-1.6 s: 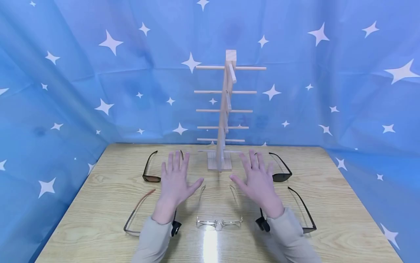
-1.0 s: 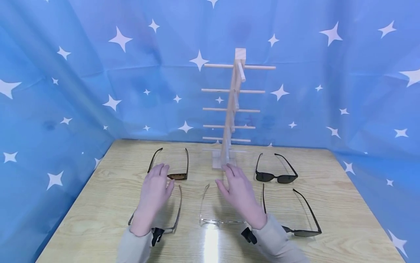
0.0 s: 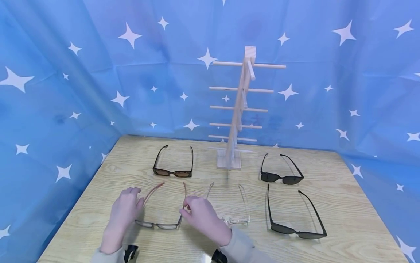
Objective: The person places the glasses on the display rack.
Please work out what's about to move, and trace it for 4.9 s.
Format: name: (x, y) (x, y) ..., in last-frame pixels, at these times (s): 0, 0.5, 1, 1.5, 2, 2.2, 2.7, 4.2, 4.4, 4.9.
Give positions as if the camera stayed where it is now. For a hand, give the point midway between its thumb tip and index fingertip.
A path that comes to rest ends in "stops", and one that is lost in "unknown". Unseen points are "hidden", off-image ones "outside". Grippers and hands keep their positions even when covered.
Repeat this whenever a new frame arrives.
thin-framed eyeglasses with reddish temple tips: (157, 219) (157, 219) (158, 219) (156, 220) (161, 214) (170, 212) (189, 206) (230, 191) (231, 186) (231, 173)
left hand: (145, 195) (145, 205) (147, 206) (144, 208) (148, 206) (154, 204) (172, 198) (212, 183) (213, 178) (215, 166)
right hand: (187, 209) (186, 220) (185, 218) (181, 222) (188, 212) (196, 207) (215, 201) (255, 187) (256, 182) (255, 169)

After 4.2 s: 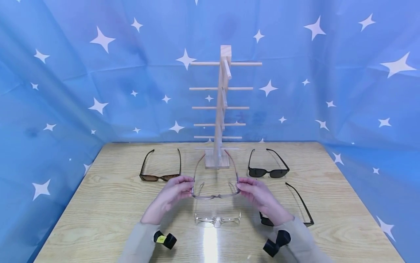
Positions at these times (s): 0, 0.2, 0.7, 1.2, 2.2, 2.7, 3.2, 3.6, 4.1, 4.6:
thin-framed eyeglasses with reddish temple tips: (216, 191) (217, 186) (217, 172) (218, 163) stops
left hand: (200, 184) (201, 179) (202, 167) (204, 159) (203, 158) (202, 157) (195, 158) (183, 162) (164, 166) (149, 167)
right hand: (242, 184) (243, 179) (242, 167) (242, 158) (241, 157) (241, 157) (243, 159) (232, 165) (212, 169) (193, 170)

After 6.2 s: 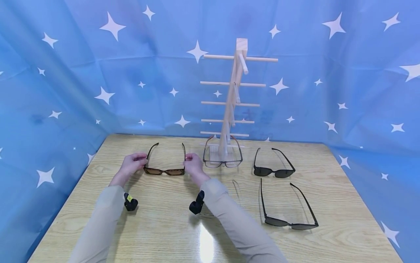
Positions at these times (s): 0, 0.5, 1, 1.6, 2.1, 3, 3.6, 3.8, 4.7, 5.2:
brown tortoiseshell sunglasses: (165, 169) (164, 170) (163, 171) (154, 173) (149, 180) (170, 187) (195, 187) (200, 187) (222, 178) (224, 171)
left hand: (152, 158) (152, 159) (149, 160) (138, 162) (132, 169) (150, 173) (177, 170) (181, 170) (202, 159) (206, 154)
right hand: (190, 160) (190, 161) (188, 162) (181, 163) (180, 166) (203, 174) (228, 177) (234, 179) (254, 171) (255, 163)

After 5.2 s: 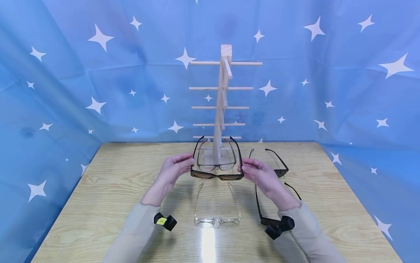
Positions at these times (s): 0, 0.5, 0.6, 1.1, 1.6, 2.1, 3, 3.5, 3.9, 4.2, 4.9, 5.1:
brown tortoiseshell sunglasses: (217, 174) (219, 163) (219, 161) (219, 155) stops
left hand: (198, 158) (200, 150) (200, 149) (201, 144) (200, 145) (201, 145) (196, 148) (192, 158) (191, 166) (191, 173) (196, 196) (197, 199)
right hand: (247, 164) (247, 154) (247, 152) (246, 146) (245, 145) (245, 145) (249, 148) (249, 162) (247, 173) (246, 183) (244, 194) (244, 195)

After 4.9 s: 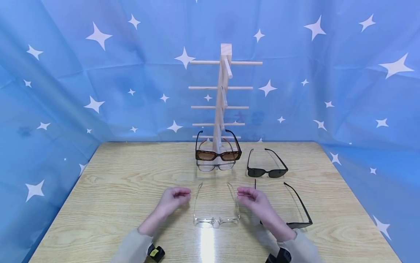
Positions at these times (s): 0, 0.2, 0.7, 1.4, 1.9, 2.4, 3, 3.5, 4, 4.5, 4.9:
clear-framed eyeglasses: (217, 220) (217, 220) (217, 220) (214, 220) (212, 220) (212, 216) (214, 210) (218, 199) (221, 184) (220, 164) (219, 152)
left hand: (195, 196) (197, 199) (201, 203) (200, 203) (197, 202) (196, 198) (195, 192) (198, 182) (200, 168) (200, 150) (199, 138)
right hand: (243, 194) (243, 195) (242, 200) (239, 205) (237, 206) (238, 202) (242, 194) (247, 181) (250, 166) (249, 147) (246, 137)

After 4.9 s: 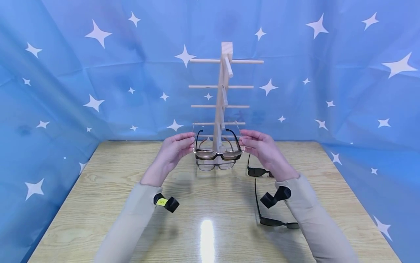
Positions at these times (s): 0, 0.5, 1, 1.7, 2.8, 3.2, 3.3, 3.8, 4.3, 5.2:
clear-framed eyeglasses: (219, 151) (218, 142) stops
left hand: (200, 138) (202, 131) (203, 130) (203, 131) (195, 147) (201, 159) (203, 162) (214, 173) (230, 184) (255, 203)
right hand: (246, 136) (246, 130) (245, 130) (246, 131) (258, 153) (263, 163) (265, 165) (274, 174) (287, 182) (308, 192)

